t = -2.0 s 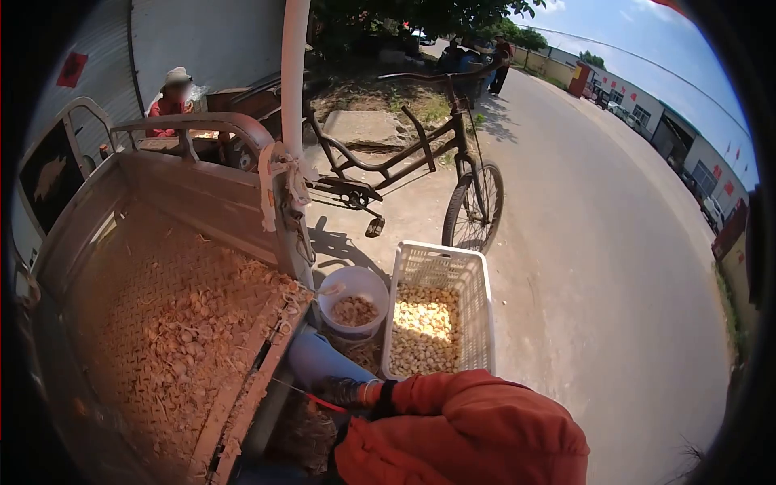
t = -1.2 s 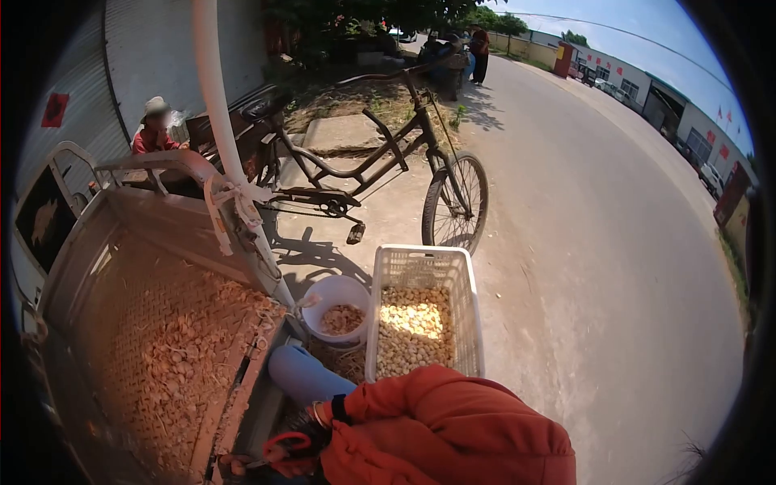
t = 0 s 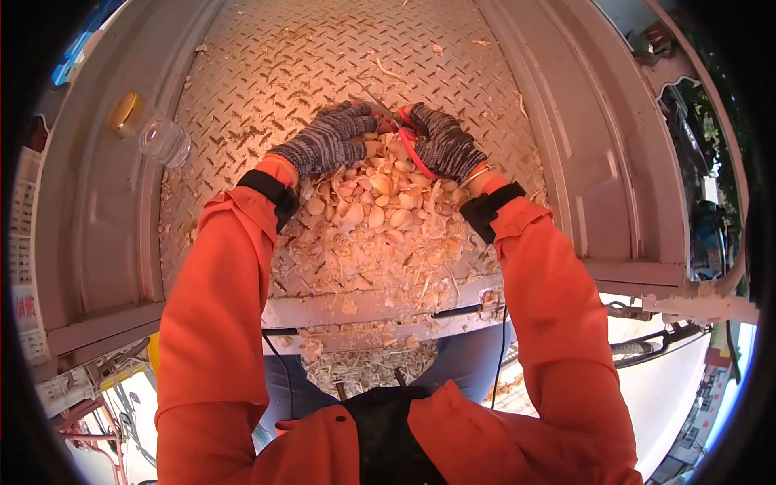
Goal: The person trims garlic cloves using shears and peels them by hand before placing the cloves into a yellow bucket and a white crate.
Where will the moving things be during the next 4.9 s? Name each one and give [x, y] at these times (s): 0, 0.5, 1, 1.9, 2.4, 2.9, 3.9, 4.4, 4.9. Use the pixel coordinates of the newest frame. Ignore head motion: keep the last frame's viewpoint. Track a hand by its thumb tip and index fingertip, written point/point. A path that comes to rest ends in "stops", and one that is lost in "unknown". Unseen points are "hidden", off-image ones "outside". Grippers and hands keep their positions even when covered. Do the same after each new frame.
red-handled shears: [398, 126] [486, 159] [491, 190] [385, 300] [414, 256] [457, 390] [432, 266] [462, 269] [464, 277]
pile of unpeeled garlic cloves: [376, 188] [349, 228] stops
garlic clove: hidden hidden hidden [356, 328] [378, 357] [406, 392] hidden hidden hidden
left hand: [375, 146]/[378, 120] [258, 229]/[273, 188] [281, 240]/[271, 209] [350, 343]/[361, 324] [380, 286]/[383, 258] [414, 400]/[416, 380] [175, 390]/[151, 377] [431, 284]/[440, 265] [433, 321]/[428, 302]
right hand: [403, 136]/[402, 118] [476, 165]/[476, 153] [483, 199]/[489, 182] [400, 309]/[400, 285] [412, 276]/[415, 253] [458, 400]/[477, 378] [443, 277]/[448, 255] [462, 283]/[471, 261] [470, 285]/[473, 266]

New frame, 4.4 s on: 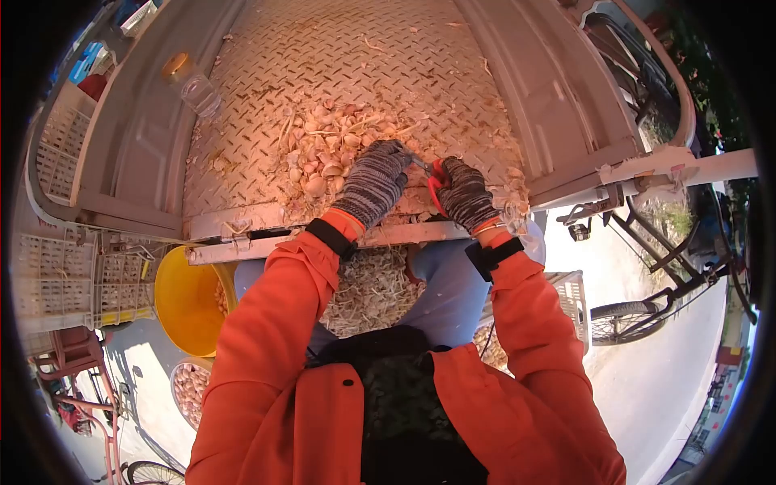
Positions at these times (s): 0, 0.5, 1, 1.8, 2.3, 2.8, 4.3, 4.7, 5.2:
red-handled shears: [430, 173] [434, 181] [394, 158] [384, 274] [393, 295] [339, 165] [380, 268] [321, 168] [363, 196]
handful of garlic cloves: hidden hidden [376, 194] [335, 271] [346, 294] [331, 185] [331, 254] [287, 225] [347, 216]
left hand: [400, 174]/[406, 158] [403, 203]/[397, 187] [375, 186]/[381, 183] [346, 258]/[351, 250] [341, 296]/[343, 284] [330, 190]/[326, 180] [333, 253]/[324, 243] [285, 223]/[294, 217] [336, 217]/[346, 204]
right hand: [432, 185]/[438, 167] [439, 188]/[441, 173] [409, 161]/[405, 153] [392, 287]/[400, 253] [392, 299]/[399, 291] [348, 172]/[351, 154] [380, 278]/[386, 270] [328, 180]/[338, 162] [356, 208]/[363, 194]

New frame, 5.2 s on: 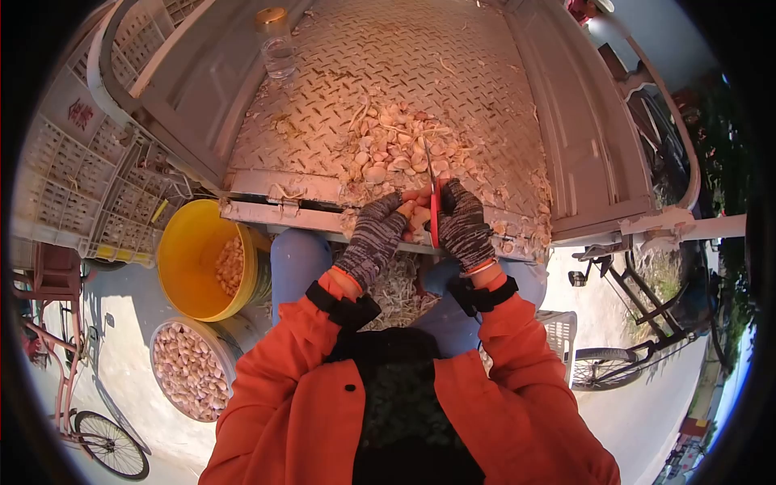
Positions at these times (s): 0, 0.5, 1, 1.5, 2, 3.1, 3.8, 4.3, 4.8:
red-handled shears: [433, 194] [445, 259] [456, 185] [455, 206] [448, 207] [445, 235] [442, 279] [460, 249] [351, 165]
handful of garlic cloves: [418, 206] [417, 237] [393, 206] [368, 175] hidden hidden hidden hidden hidden
large pale garlic clove: hidden hidden hidden hidden hidden [391, 181] [414, 247] [446, 255] hidden
small bunch of garlic cloves: hidden hidden hidden hidden hidden hidden hidden [394, 252] [323, 165]
left hand: [411, 204]/[418, 196] [420, 237]/[419, 219] [401, 155]/[400, 146] [370, 172]/[374, 156] [222, 258]/[205, 233] [390, 192]/[396, 175] [420, 258]/[421, 228] [392, 244]/[394, 233] [321, 163]/[327, 168]
right hand: [425, 202]/[431, 192] [442, 277]/[458, 259] [457, 189]/[461, 191] [457, 208]/[460, 206] [446, 215]/[451, 207] [444, 249]/[452, 235] [444, 285]/[454, 275] [442, 252]/[445, 247] [354, 165]/[356, 146]

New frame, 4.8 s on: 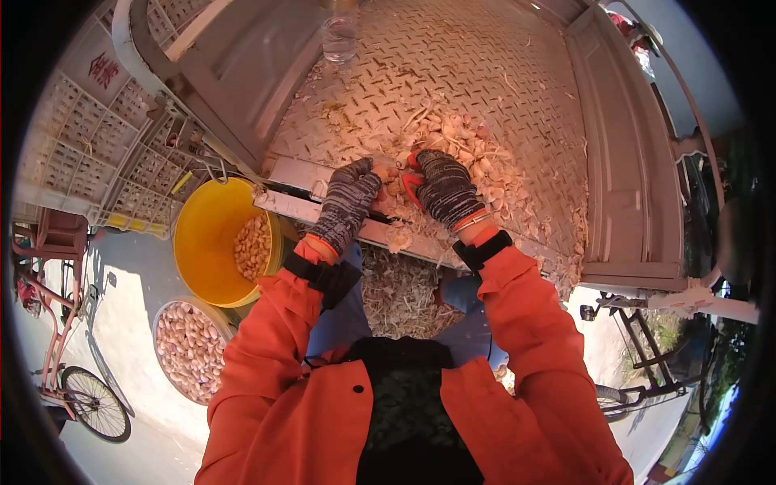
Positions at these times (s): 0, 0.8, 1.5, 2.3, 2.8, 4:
red-handled shears: [410, 177] [585, 381] [558, 333] [445, 292] [463, 308] [529, 295]
small bunch of garlic cloves: [383, 173] [394, 169] [400, 216] [412, 314] hidden hidden
left hand: [382, 172]/[387, 178] [395, 172]/[399, 170] [404, 166]/[402, 148] [404, 326]/[409, 316] [235, 251]/[226, 235] [470, 340]/[465, 331]
right hand: [413, 177]/[417, 157] [584, 375]/[585, 371] [550, 327]/[557, 323] [425, 303]/[432, 287] [456, 317]/[467, 304] [504, 303]/[498, 300]

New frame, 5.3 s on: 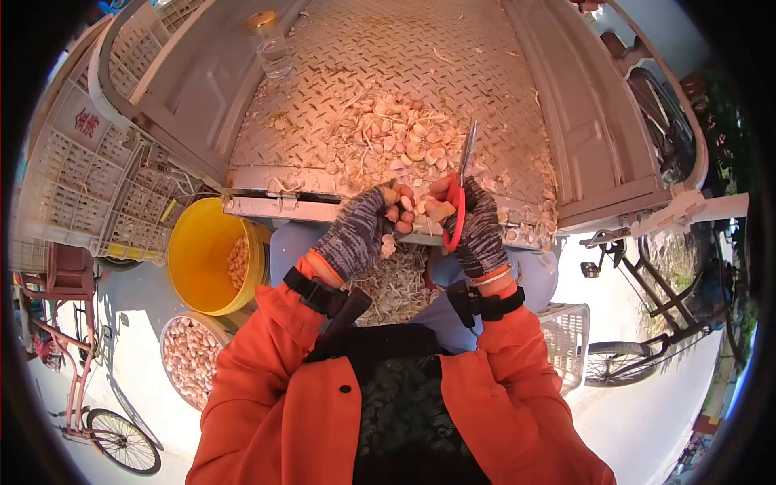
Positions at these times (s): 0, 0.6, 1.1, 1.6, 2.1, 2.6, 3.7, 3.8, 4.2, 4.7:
red-handled shears: [460, 188] [439, 244] [416, 167] [431, 244] [421, 268] [464, 210] [441, 119] [438, 118] [489, 131] [495, 206]
pinkish garlic cloves: [399, 209] [380, 170] [380, 160] [382, 215] [215, 248] hidden hidden hidden hidden hidden
cluster of garlic cloves: hidden hidden hidden hidden hidden hidden [404, 114] [409, 112] [466, 142] [476, 217]
left hand: [394, 193]/[404, 194] [383, 180]/[385, 175] [382, 160]/[381, 159] [385, 219]/[389, 214] [215, 244]/[218, 236] [398, 174]/[406, 152] [396, 112]/[404, 116] [408, 116]/[413, 117] [456, 141]/[462, 138] [465, 218]/[472, 211]
right hand: [431, 205]/[437, 191] [442, 249]/[446, 237] [418, 178]/[426, 159] [429, 252]/[439, 239] [418, 262]/[411, 271] [454, 212]/[458, 211] [451, 125]/[453, 118] [449, 122]/[453, 115] [479, 130]/[476, 129] [482, 216]/[489, 198]

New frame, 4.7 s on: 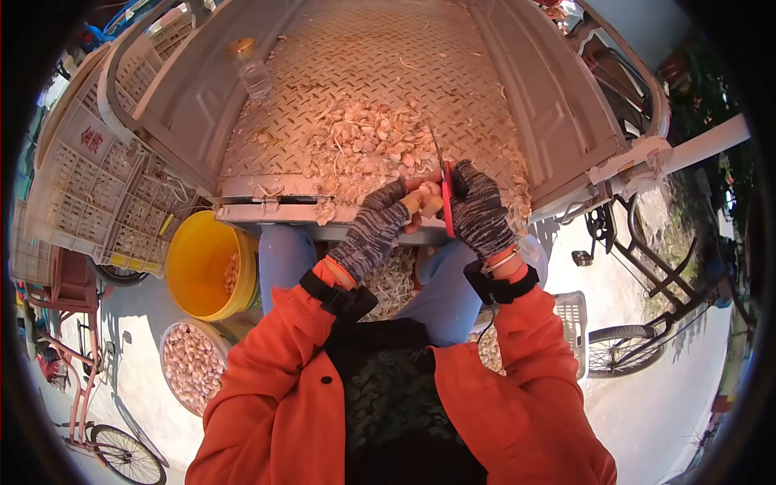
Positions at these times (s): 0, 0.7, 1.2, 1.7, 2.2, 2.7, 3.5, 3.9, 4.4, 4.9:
red-handled shears: [445, 182] [448, 232] [429, 253] [425, 273] [421, 300] [422, 283] [423, 256] [427, 239] [417, 250] [387, 196]
cluster of garlic cloves: [428, 193] [416, 242] [404, 261] [385, 256] [366, 253] hidden hidden hidden hidden hidden
few unpeeled garlic cloves: hidden hidden hidden hidden hidden hidden hidden [297, 106] [335, 118] [339, 148]
left hand: [415, 193]/[425, 189] [413, 244]/[414, 242] [393, 258]/[406, 255] [389, 257]/[392, 247] [369, 246]/[377, 245] [557, 340]/[568, 292] [332, 114]/[335, 111] [289, 97]/[292, 97] [332, 126]/[329, 123] [328, 143]/[345, 137]
right hand: [433, 192]/[439, 175] [421, 255]/[432, 242] [414, 265]/[417, 254] [424, 284]/[433, 266] [411, 293]/[417, 292] [423, 304]/[415, 298] [413, 262]/[420, 249] [413, 247]/[419, 235] [405, 256]/[413, 242] [385, 213]/[396, 191]

